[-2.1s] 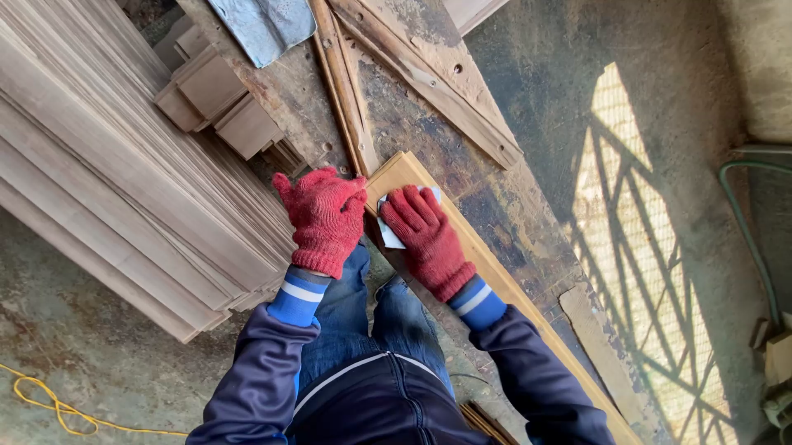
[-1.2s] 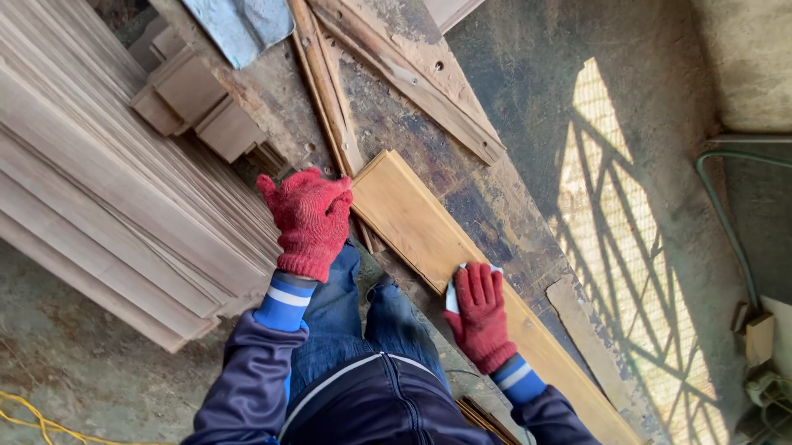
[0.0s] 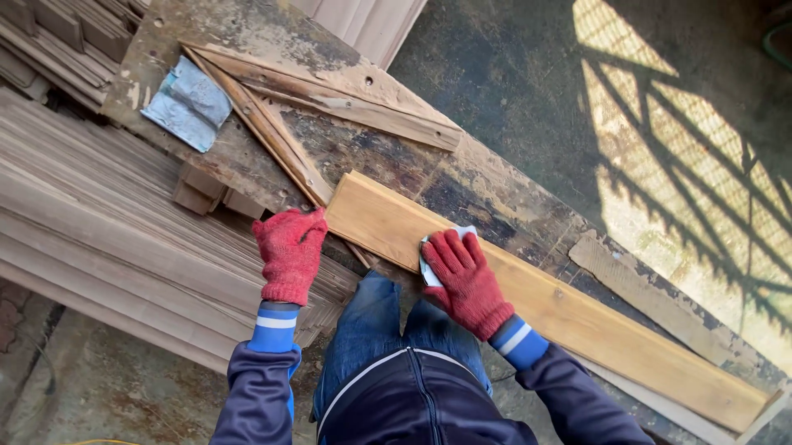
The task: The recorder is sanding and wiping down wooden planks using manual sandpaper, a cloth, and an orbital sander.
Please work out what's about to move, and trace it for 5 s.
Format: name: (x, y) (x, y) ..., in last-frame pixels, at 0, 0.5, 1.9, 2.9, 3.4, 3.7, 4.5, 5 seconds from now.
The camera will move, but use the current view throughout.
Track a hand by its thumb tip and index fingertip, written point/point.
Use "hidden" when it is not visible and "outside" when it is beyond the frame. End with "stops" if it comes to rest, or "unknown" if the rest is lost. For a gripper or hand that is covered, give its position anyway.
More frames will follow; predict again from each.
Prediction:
light blue folded sandpaper: (445, 253) (419, 238) (360, 224) (366, 217) (362, 210) (421, 259) (480, 279) (481, 280)
golden wooden plank: (569, 318) (550, 314) (505, 291) (496, 287) (497, 289) (506, 302) (545, 307) (545, 308)
left hand: (328, 225)/(324, 215) (333, 218)/(330, 210) (321, 217)/(320, 206) (321, 216)/(322, 209) (325, 218)/(325, 208) (322, 223)/(324, 217) (323, 224)/(325, 215) (290, 222)/(286, 213)
right hand: (419, 296)/(425, 244) (395, 285)/(395, 229) (335, 258)/(331, 217) (334, 249)/(333, 213) (330, 235)/(325, 197) (396, 278)/(393, 252) (438, 304)/(463, 261) (448, 314)/(458, 265)

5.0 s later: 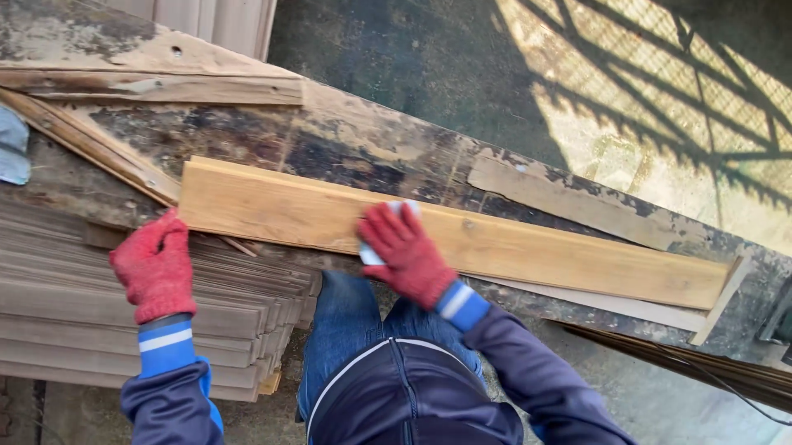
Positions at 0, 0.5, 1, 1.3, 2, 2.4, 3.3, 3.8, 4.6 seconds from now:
light blue folded sandpaper: (387, 231) (573, 264) (533, 249) (481, 242) (453, 230) (593, 262) (608, 266) (580, 265) (521, 244)
golden wooden plank: (476, 245) (496, 240) (491, 238) (467, 230) (477, 236) (486, 243) (499, 239) (494, 245) (485, 240)
left hand: (182, 224)/(172, 216) (382, 184)/(354, 163) (389, 189)/(356, 170) (389, 190)/(354, 168) (386, 190)/(354, 169) (394, 194)/(360, 170) (455, 200)/(428, 192) (474, 205)/(425, 202) (472, 211)/(432, 206)
right hand: (358, 277)/(358, 222) (545, 303)/(547, 258) (522, 295)/(505, 250) (464, 283)/(453, 243) (439, 263)/(429, 227) (574, 289)/(570, 258) (602, 288)/(593, 261) (571, 281)/(568, 265) (525, 264)/(514, 249)

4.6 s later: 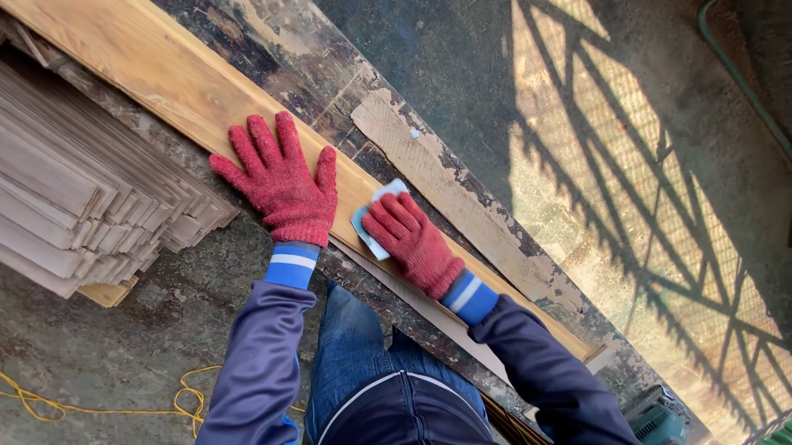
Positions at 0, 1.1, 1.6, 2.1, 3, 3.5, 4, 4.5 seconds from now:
light blue folded sandpaper: (379, 218) (380, 213) (362, 202) (373, 218) (366, 206) (515, 314) (541, 325) (514, 297)
golden wooden plank: (334, 189) (327, 189) (319, 177) (325, 181) (401, 223) (400, 234) (408, 243) (397, 231)
left hand: (330, 149)/(281, 116) (327, 148)/(282, 117) (323, 147)/(281, 114) (321, 147)/(277, 113) (307, 139)/(267, 103) (311, 140)/(282, 104) (333, 146)/(333, 107) (352, 151)/(330, 97)
right hand: (377, 243)/(365, 217) (380, 228)/(365, 213) (364, 215)/(351, 204) (371, 230)/(358, 216) (361, 230)/(355, 202) (500, 328)/(509, 303) (525, 337)/(539, 310) (501, 305)/(518, 282)

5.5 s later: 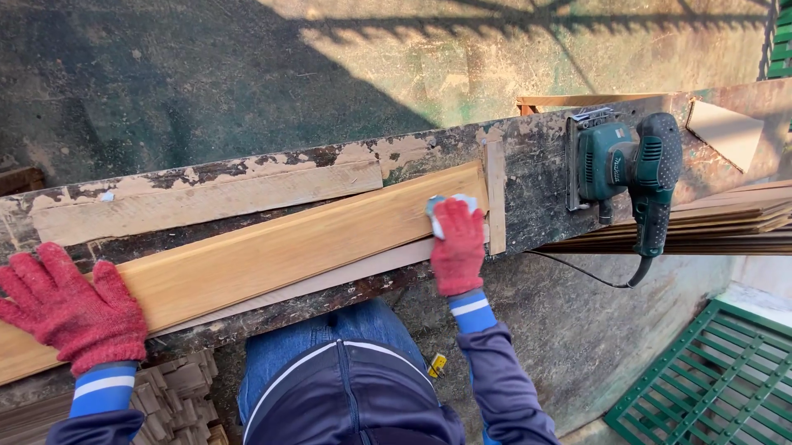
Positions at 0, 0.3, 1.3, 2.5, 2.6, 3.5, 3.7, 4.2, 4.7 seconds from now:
light blue folded sandpaper: (450, 214) (352, 267) (421, 256) (559, 184) (449, 220) (543, 285) (446, 390) stops
golden wooden plank: (241, 266) (237, 271) (235, 266) (245, 260) (236, 258) (230, 234) (209, 245) (215, 246) (183, 302)
left hand: (104, 266)/(47, 248) (108, 265)/(49, 247) (106, 265)/(50, 250) (98, 265)/(36, 253) (86, 263)/(14, 259) outside outside outside outside
right hand: (428, 231)/(426, 208) (338, 292)/(328, 259) (390, 267)/(381, 244) (444, 181)/(461, 154) (372, 214)/(371, 189) (509, 209)/(546, 185) (447, 230)/(457, 216) (355, 281)/(351, 277) (303, 300)/(286, 291)

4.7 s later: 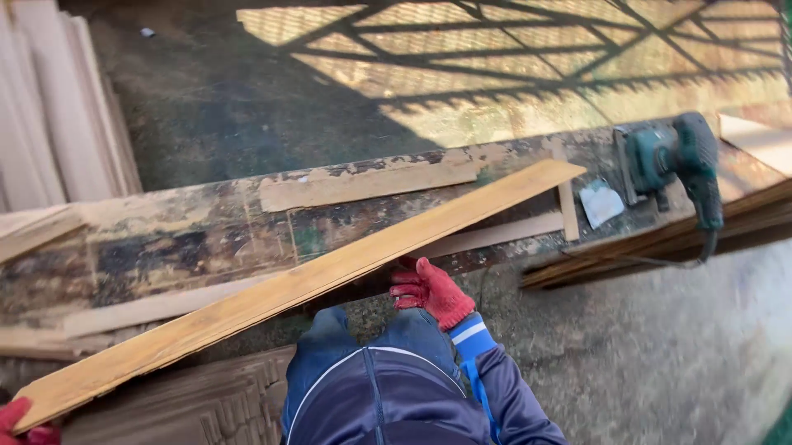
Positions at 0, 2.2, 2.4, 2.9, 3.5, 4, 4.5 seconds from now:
golden wooden plank: (319, 277) hidden outside outside outside outside outside
right hand: (423, 261)/(402, 265) outside outside outside outside outside outside

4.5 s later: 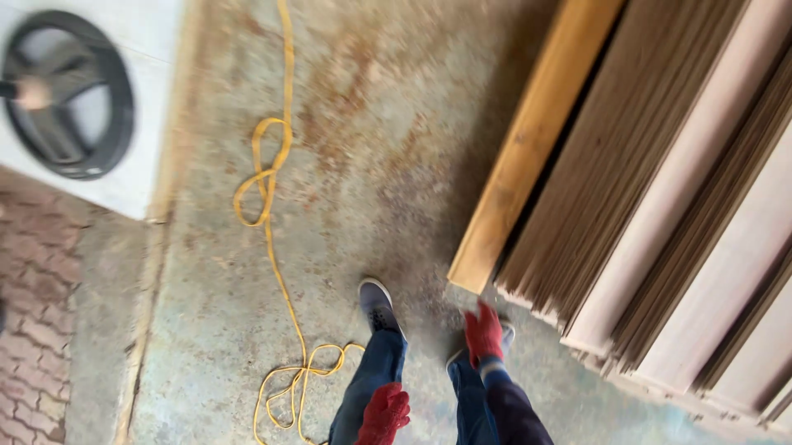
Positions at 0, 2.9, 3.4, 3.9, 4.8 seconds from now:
right hand: (471, 316)/(482, 304) outside outside outside outside

